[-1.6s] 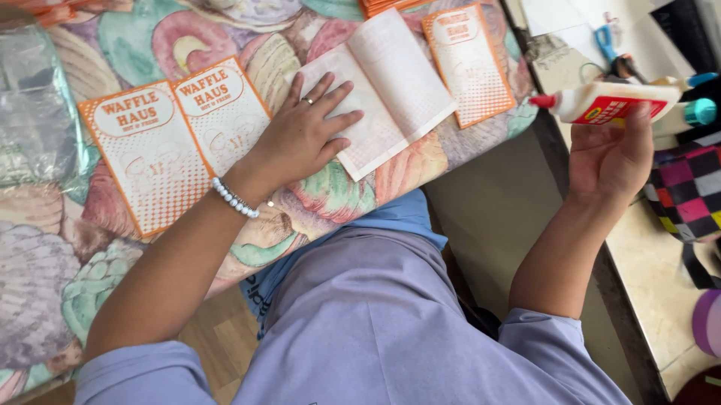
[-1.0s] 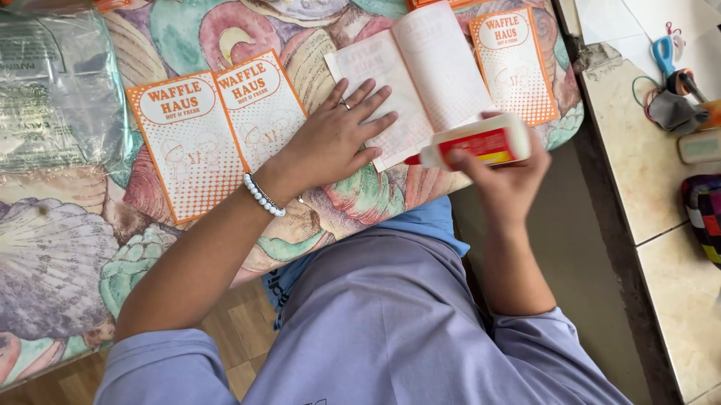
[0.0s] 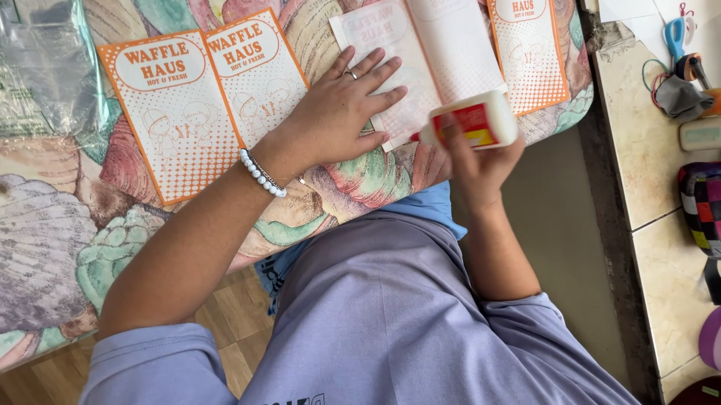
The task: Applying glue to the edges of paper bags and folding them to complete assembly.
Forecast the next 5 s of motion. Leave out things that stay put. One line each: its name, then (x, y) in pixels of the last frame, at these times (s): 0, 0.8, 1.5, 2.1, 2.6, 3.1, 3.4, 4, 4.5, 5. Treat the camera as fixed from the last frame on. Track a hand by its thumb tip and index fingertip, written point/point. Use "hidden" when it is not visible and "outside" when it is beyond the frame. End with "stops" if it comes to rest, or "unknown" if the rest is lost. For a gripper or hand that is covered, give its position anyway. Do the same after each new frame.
white glue bottle with red tip: (471, 124) (443, 137) (505, 112) (487, 124) (541, 114) (564, 126) (555, 134) (437, 145) (426, 153) (441, 146)
orange and white Waffle Haus paper bag: (419, 58) (419, 60) (418, 61) (420, 62) (422, 64) (404, 71) (386, 80) (380, 68) stops
left hand: (386, 138)/(405, 91) (386, 139)/(406, 91) (386, 138)/(410, 101) (385, 138)/(408, 100) (387, 126)/(404, 87) (383, 130)/(401, 98) (384, 137)/(409, 115) (374, 151)/(392, 121) stops
right hand: (443, 116)/(461, 131) (419, 131)/(432, 149) (493, 97)/(493, 116) (476, 109)/(474, 128) (536, 97)/(541, 108) (554, 113)/(554, 124) (542, 119)/(539, 140) (411, 150)/(426, 135) (400, 148)/(423, 151) (419, 139)/(437, 139)

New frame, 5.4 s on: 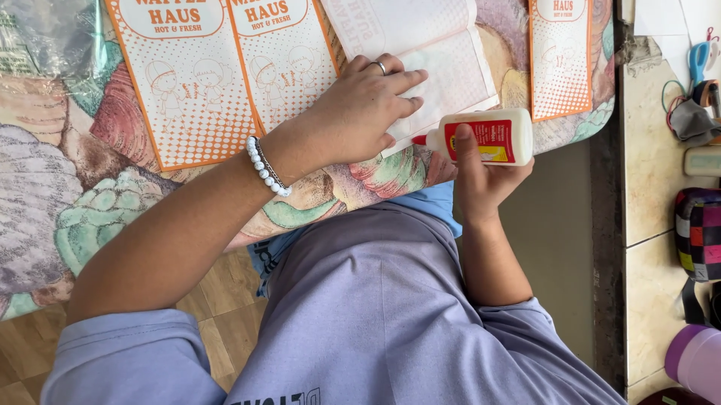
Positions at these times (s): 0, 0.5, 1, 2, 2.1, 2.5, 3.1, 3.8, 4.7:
white glue bottle with red tip: (480, 138) (497, 135) (528, 123) (612, 107) (654, 119) (674, 179) (658, 187) stops
orange and white Waffle Haus paper bag: (410, 52) (410, 56) (411, 57) (413, 55) (413, 53) (419, 45) (479, 80) (460, 83) (500, 142)
left hand: (389, 143)/(418, 105) (389, 145)/(417, 106) (388, 143)/(417, 104) (386, 140)/(417, 101) (389, 135)/(419, 103) (396, 51)/outside (460, 148)/(494, 47) (443, 74)/(455, 43) (483, 109)/(473, 99)
right hand: (462, 126)/(476, 131) (488, 120)/(491, 128) (517, 107)/(519, 117) (608, 90)/(620, 90) (658, 112)/(667, 105) (678, 164)/(711, 197) (717, 187)/(710, 191) (668, 132)/(688, 135) (524, 116)/(644, 63)

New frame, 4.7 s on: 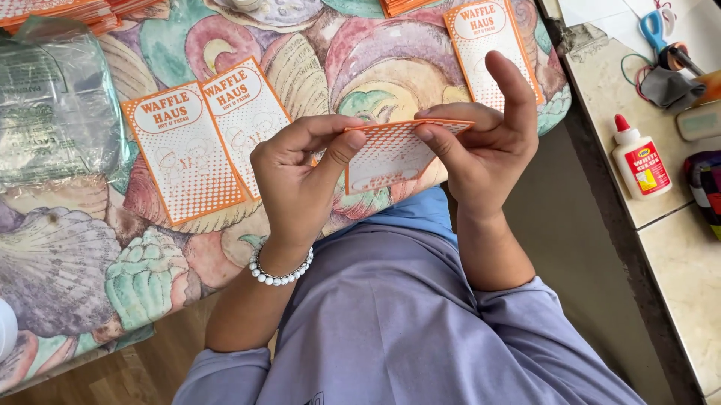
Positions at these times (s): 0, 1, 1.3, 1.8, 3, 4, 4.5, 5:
orange and white Waffle Haus paper bag: (394, 152) (386, 154) (394, 168) (400, 180) (387, 175) (394, 170) (417, 171) (508, 48)
left hand: (360, 130)/(355, 124) (343, 139)/(340, 136) (367, 148)/(373, 146) (343, 175)/(340, 158) (364, 206)/(357, 163) (374, 213)/(349, 154) (396, 229)/(372, 184) (286, 189)/(281, 168)
right hand: (418, 126)/(496, 63) (426, 119)/(492, 53) (410, 175)/(466, 63) (444, 149)/(499, 91) (416, 133)/(409, 120) (445, 142)/(440, 121) (419, 197)/(418, 189) (539, 66)/(549, 4)

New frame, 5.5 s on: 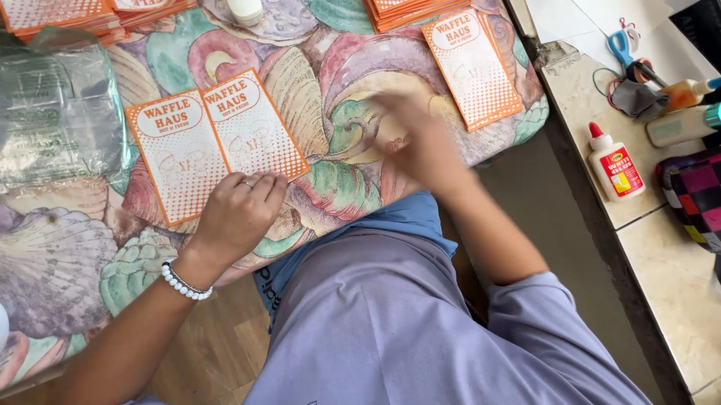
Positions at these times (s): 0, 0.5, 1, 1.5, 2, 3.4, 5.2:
white glue bottle with red tip: (616, 169) (616, 169) (616, 169) (616, 169) (613, 158) (404, 166) hidden
orange and white Waffle Haus paper bag: (255, 129) (298, 114) (337, 134) (362, 116) (333, 132) (356, 112) (373, 80)
left hand: (279, 188)/(285, 178) (290, 160)/(264, 116) (323, 160)/(306, 144) (335, 156)/(329, 126) (332, 159)/(345, 130) (342, 186)/(369, 138) (383, 138)/(404, 109)
right hand: (366, 142)/(370, 93) (345, 149)/(336, 137) (375, 138)/(385, 138) (537, 135)/(569, 107) (603, 175)/(623, 154) (382, 170)/(403, 159) unknown

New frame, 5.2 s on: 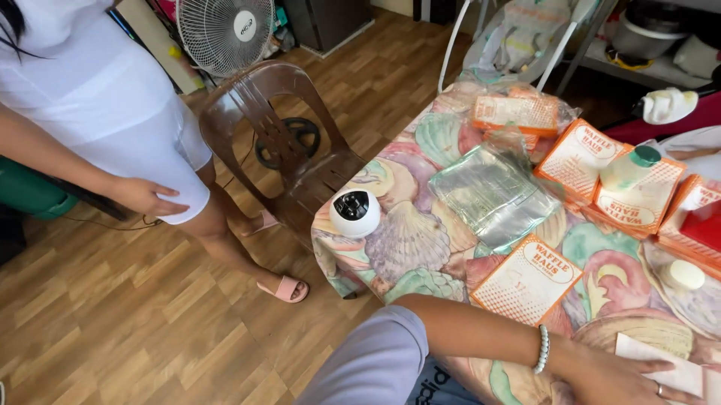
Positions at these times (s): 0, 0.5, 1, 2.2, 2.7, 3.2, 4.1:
orange and white Waffle Haus paper bag: (674, 369) (621, 308) (657, 391) (666, 404) (663, 403) (668, 401) (651, 373)
left hand: outside (577, 353)/(619, 353) outside outside outside outside outside

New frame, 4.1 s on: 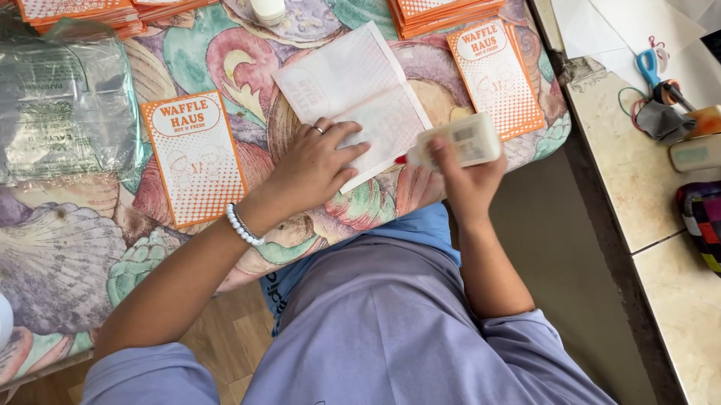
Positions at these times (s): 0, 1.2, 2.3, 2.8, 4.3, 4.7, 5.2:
white glue bottle with red tip: (456, 144) (393, 170) (451, 143) (469, 135) (493, 120) (611, 133) (641, 179)
orange and white Waffle Haus paper bag: (354, 105) (353, 105) (352, 107) (352, 106) (353, 104) (359, 96) (368, 97)
left hand: (354, 172)/(366, 150) (343, 181)/(358, 152) (341, 183)/(357, 152) (341, 182)/(357, 151) (338, 180)/(356, 151) (318, 99)/(307, 78) (325, 100)/(312, 25)
right hand: (431, 144)/(454, 141) (367, 171)/(393, 159) (427, 141)/(450, 134) (448, 128)/(471, 124) (481, 110)/(497, 108) (610, 134)/(619, 121) (647, 172)/(669, 193)

